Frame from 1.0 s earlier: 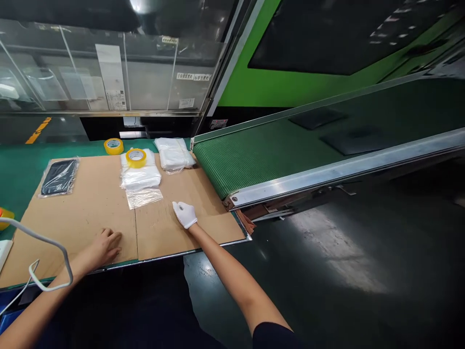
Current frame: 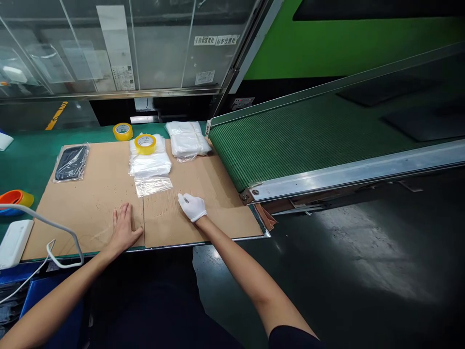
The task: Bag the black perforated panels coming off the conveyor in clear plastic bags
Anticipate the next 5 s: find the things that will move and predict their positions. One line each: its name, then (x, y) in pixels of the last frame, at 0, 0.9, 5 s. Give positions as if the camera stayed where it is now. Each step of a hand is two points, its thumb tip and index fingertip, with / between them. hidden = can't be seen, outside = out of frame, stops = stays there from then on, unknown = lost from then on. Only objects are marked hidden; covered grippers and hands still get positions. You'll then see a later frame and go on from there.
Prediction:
black perforated panel: (429, 121) hidden (159, 194)
left hand: (138, 226)/(130, 204) (87, 217)/(76, 199) (169, 202)/(171, 185)
right hand: (180, 196)/(184, 206) (177, 198)/(184, 206) (167, 233)/(160, 190)

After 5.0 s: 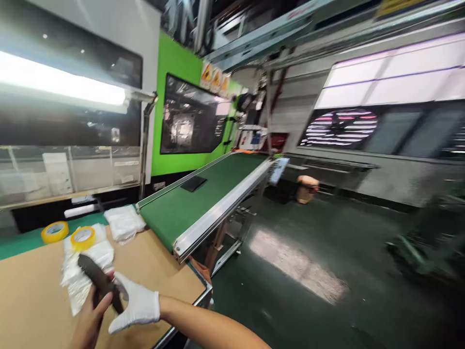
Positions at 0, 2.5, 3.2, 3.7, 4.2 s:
black perforated panel: (100, 282) (142, 264) (142, 264) (138, 262) (118, 283)
clear plastic bag: (82, 296) (98, 275) (103, 276) (106, 274) (105, 283)
left hand: (112, 286)/(112, 267) (96, 272)/(94, 276) (94, 276)/(96, 275) (89, 279)/(92, 283) (90, 280)/(93, 283)

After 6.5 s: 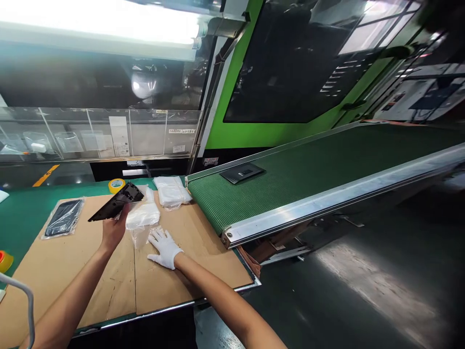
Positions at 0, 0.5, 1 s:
black perforated panel: (116, 202) (146, 221) (136, 217)
clear plastic bag: (121, 205) (146, 237) (136, 229)
left hand: (128, 206)/(126, 203) (145, 228)/(147, 226) (122, 215)/(132, 215)
right hand: (149, 255)/(147, 241) (154, 235)/(152, 224) (154, 221)/(156, 220)

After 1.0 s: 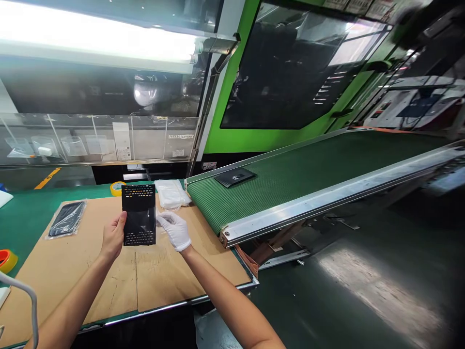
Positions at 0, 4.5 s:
black perforated panel: (139, 215) (103, 206)
black perforated panel: (234, 177) (115, 248)
clear plastic bag: (139, 226) (103, 205)
left hand: (126, 212)/(134, 213) (86, 249)/(124, 236)
right hand: (156, 218)/(157, 218) (136, 221)/(150, 233)

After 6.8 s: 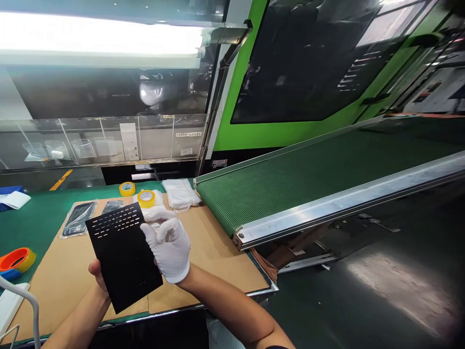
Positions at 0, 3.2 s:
black perforated panel: (124, 256) (143, 241)
left hand: (90, 258)/(132, 236) (128, 241)/(151, 231)
right hand: (144, 224)/(155, 234) (156, 228)/(157, 215)

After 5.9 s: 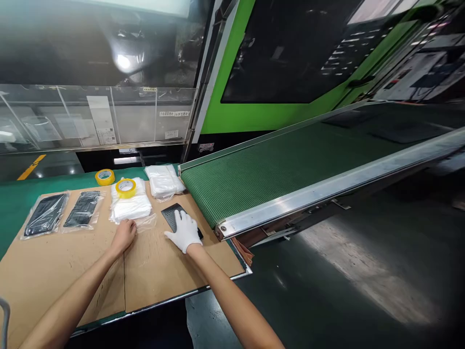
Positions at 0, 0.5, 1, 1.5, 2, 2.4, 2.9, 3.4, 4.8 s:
black perforated panel: (180, 221) (160, 233) (155, 237) (150, 230) (152, 230) (144, 208) (125, 214) hidden (103, 245)
clear plastic bag: (145, 223) (146, 228) (145, 227) (143, 225) (146, 226) (141, 221) (128, 231) (121, 234) (105, 242)
left hand: (134, 226)/(136, 229) (134, 227)/(136, 230) (135, 232)/(137, 234) (127, 228)/(139, 219) (138, 227)/(148, 224) (137, 220)/(140, 220) (119, 220)/(126, 220) unknown
right hand: (165, 234)/(172, 218) (168, 248)/(163, 231) (155, 255)/(161, 235) (151, 246)/(157, 229) (151, 245)/(156, 236) (163, 212)/(160, 203) (138, 228)/(138, 218) (143, 215)/(144, 215) (124, 226)/(119, 223)

